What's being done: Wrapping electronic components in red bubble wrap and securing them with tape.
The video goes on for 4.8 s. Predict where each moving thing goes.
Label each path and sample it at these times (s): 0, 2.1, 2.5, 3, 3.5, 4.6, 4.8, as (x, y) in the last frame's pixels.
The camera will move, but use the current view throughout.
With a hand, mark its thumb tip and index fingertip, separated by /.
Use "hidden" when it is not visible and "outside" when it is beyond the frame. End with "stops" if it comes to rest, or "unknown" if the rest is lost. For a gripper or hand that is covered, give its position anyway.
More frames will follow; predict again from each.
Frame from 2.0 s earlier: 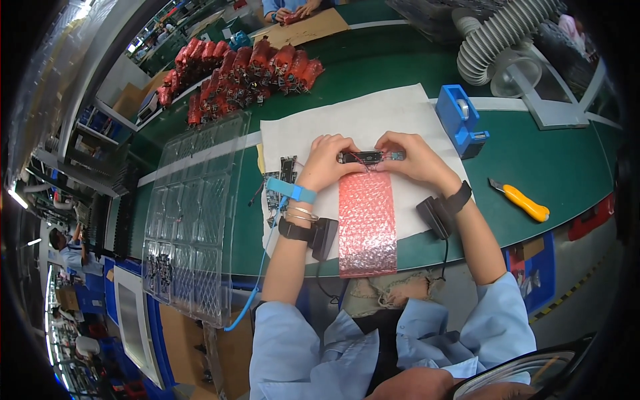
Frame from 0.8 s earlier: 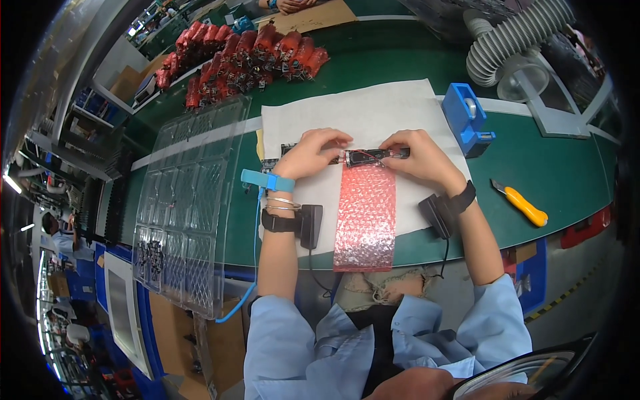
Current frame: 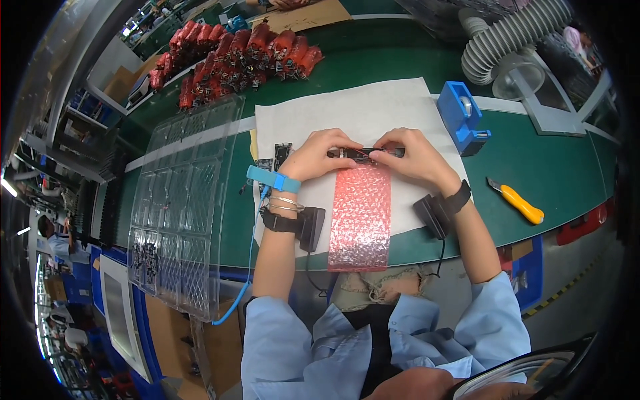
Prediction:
red bubble wrap strip: (360, 217) (363, 219) (361, 217) (371, 226) (377, 226) (366, 220) (365, 221)
narrow black circuit board: (365, 154) (362, 168) (363, 167) hidden hidden hidden hidden
narrow black circuit board: (264, 167) (264, 167) (264, 167) (264, 167) (259, 193) (359, 163) (361, 163)
left hand: (353, 165)/(360, 149) (347, 182)/(344, 166) (349, 182)/(346, 161) (353, 180)/(356, 154) (355, 183)/(354, 153) stops
right hand: (377, 159)/(381, 150) (374, 176)/(376, 163) (375, 176)/(375, 161) (283, 161)/(265, 162) (270, 183)/(260, 182) (370, 160)/(384, 167) (370, 160)/(389, 165)

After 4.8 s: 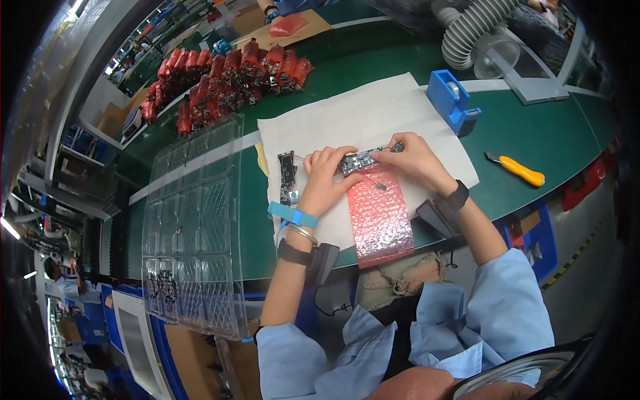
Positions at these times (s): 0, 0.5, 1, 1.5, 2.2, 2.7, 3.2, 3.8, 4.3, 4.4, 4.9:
red bubble wrap strip: (379, 215) (379, 217) (378, 217) (379, 215) (375, 218) (373, 219) (369, 214) stops
narrow black circuit board: (368, 158) (368, 162) (361, 164) (363, 167) (363, 175) hidden hidden hidden hidden hidden hidden
narrow black circuit board: (287, 174) (287, 174) (287, 174) (287, 174) (287, 174) (287, 174) (287, 174) (279, 170) (349, 162) (352, 163) (361, 162)
left hand: (362, 179)/(355, 154) (360, 176)/(359, 158) (357, 175)/(358, 159) (355, 172)/(355, 161) (361, 184)/(357, 167) (359, 195)/(354, 178) (340, 171)/(330, 156) (283, 173)/(270, 169) (342, 178)/(338, 160) (344, 177)/(341, 158) (353, 179)/(348, 162)
right hand: (375, 156)/(392, 158) (381, 167)/(397, 154) (384, 177)/(377, 165) (383, 172)/(375, 159) (380, 177)/(376, 165) (385, 188)/(380, 172) (381, 174)/(374, 159) (378, 175)/(373, 159) (376, 174)/(371, 157) (376, 173)/(371, 155) (378, 176)/(366, 154)

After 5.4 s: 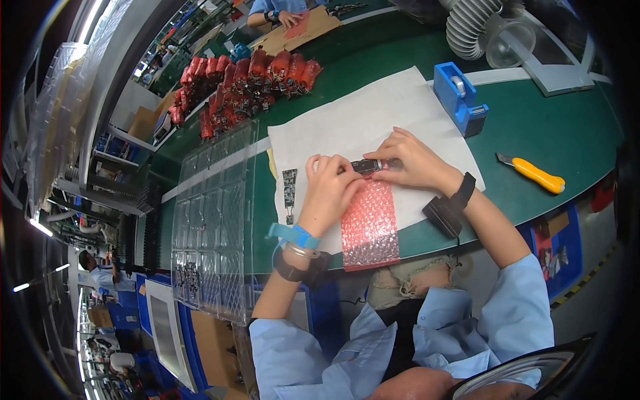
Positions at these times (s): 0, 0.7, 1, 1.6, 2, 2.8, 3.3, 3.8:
narrow black circuit board: (363, 166) (354, 167) (355, 166) (361, 167) (365, 182) hidden hidden hidden
narrow black circuit board: (289, 190) (289, 190) (289, 190) (289, 190) (289, 190) (289, 190) (289, 190) (292, 177)
left hand: (362, 186)/(354, 180) (346, 177)/(343, 172) (348, 176)/(344, 169) (354, 176)/(347, 163) (357, 192)/(354, 170) (359, 192)/(354, 177) (360, 190)/(354, 178) (322, 177)/(302, 170)
right hand: (379, 177)/(369, 158) (380, 177)/(369, 157) (377, 172)/(369, 155) (379, 164)/(373, 153) (385, 179)/(381, 165) (383, 261)/(364, 239) (387, 226)/(373, 212) (382, 184)/(374, 168)

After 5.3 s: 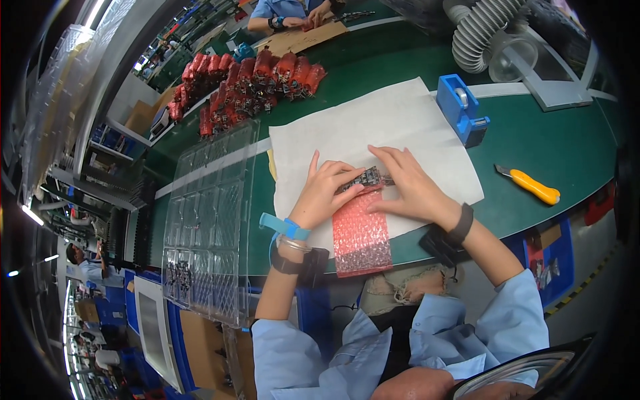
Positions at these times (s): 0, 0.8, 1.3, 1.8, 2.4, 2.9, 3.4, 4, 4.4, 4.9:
red bubble wrap strip: (360, 230) (370, 235) (369, 237) (365, 236) (357, 237) (358, 243) (359, 250) (359, 231) (372, 214) (378, 213)
narrow black circuit board: (362, 180) (359, 187) (353, 187) (356, 196) hidden hidden hidden hidden hidden hidden
red bubble-wrapped roll of boards: hidden hidden hidden hidden (350, 198) (356, 208) (364, 219) (356, 171) (365, 154) (362, 156)
yellow utility knife: (530, 185) (530, 185) (530, 185) (530, 185) (530, 185) (530, 185) (530, 185) (530, 185) (530, 185) (534, 172)
left hand: (359, 189)/(363, 172) (357, 190)/(362, 174) (350, 187)/(349, 180) (356, 203)/(352, 188) (350, 209)/(346, 190) (351, 223)/(347, 206) (359, 234)/(352, 216) (352, 183)/(347, 167) (355, 171)/(349, 157) (354, 198)/(351, 164)
right hand: (375, 199)/(372, 163) (375, 206)/(363, 188) (368, 186)/(366, 177) (374, 202)/(369, 186) (377, 207)/(367, 189) (377, 222)/(372, 199) (383, 231)/(380, 219) (371, 225)/(365, 209) (386, 270)/(375, 239) (518, 182)/(520, 166)

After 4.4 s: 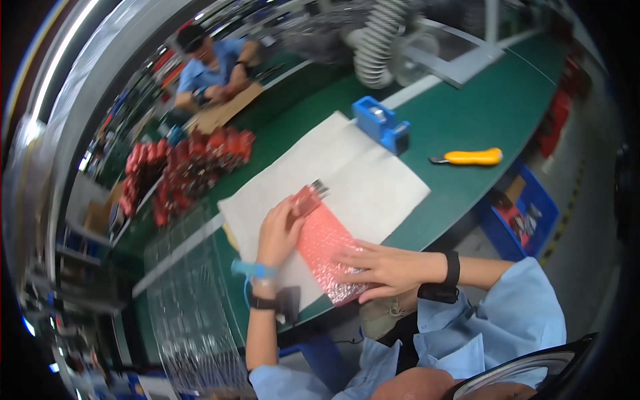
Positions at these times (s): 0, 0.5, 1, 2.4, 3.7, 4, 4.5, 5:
red bubble-wrapped roll of boards: (305, 201) (303, 203) (303, 201) (306, 203) (262, 175) (279, 170) (287, 167) (294, 168)
yellow utility knife: (468, 157) (462, 145) (318, 209) (384, 169) stops
left hand: (302, 218)/(292, 209) (309, 243)/(296, 214) (318, 247)/(303, 212) (305, 216)/(294, 203) (269, 168)/(262, 160) (294, 168)/(276, 156) (291, 166)/(286, 153) (301, 165)/(297, 158)
right hand: (364, 293)/(342, 270) (451, 161)/(447, 148) (327, 218)/(316, 208) (328, 280)/(302, 255) (279, 175)/(272, 167) (284, 164)/(280, 167) (284, 158)/(284, 152) (378, 121)/(392, 122)

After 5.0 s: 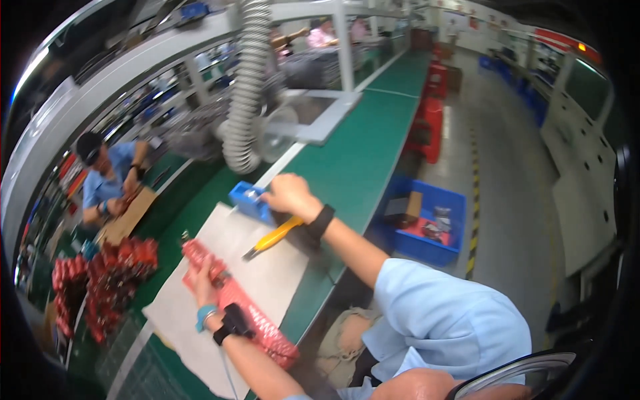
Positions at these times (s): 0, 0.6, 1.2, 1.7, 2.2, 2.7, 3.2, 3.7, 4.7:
red bubble-wrapped roll of boards: (204, 260) (207, 259) (211, 254) (211, 254) (210, 254) (198, 263) (200, 260) (202, 261) (222, 271)
piece of clear tape: hidden (260, 196) (282, 195) (289, 199) (278, 202) (203, 254) (200, 249) (203, 253) hidden
left hand: (209, 255)/(204, 250) (207, 254)/(202, 246) (213, 251)/(209, 246) (215, 250)/(211, 245) (205, 252)/(208, 244) (186, 263)/(198, 249) (190, 260)/(203, 246) (192, 260)/(206, 246) (206, 260)/(224, 253)
right hand: (263, 198)/(275, 195) (261, 197)/(269, 197) (288, 192)/(284, 196) (291, 200)/(291, 205) (283, 208)/(284, 210) (210, 256)/(206, 256) (202, 258)/(189, 235) (211, 259)/(189, 232) (216, 260)/(214, 255)

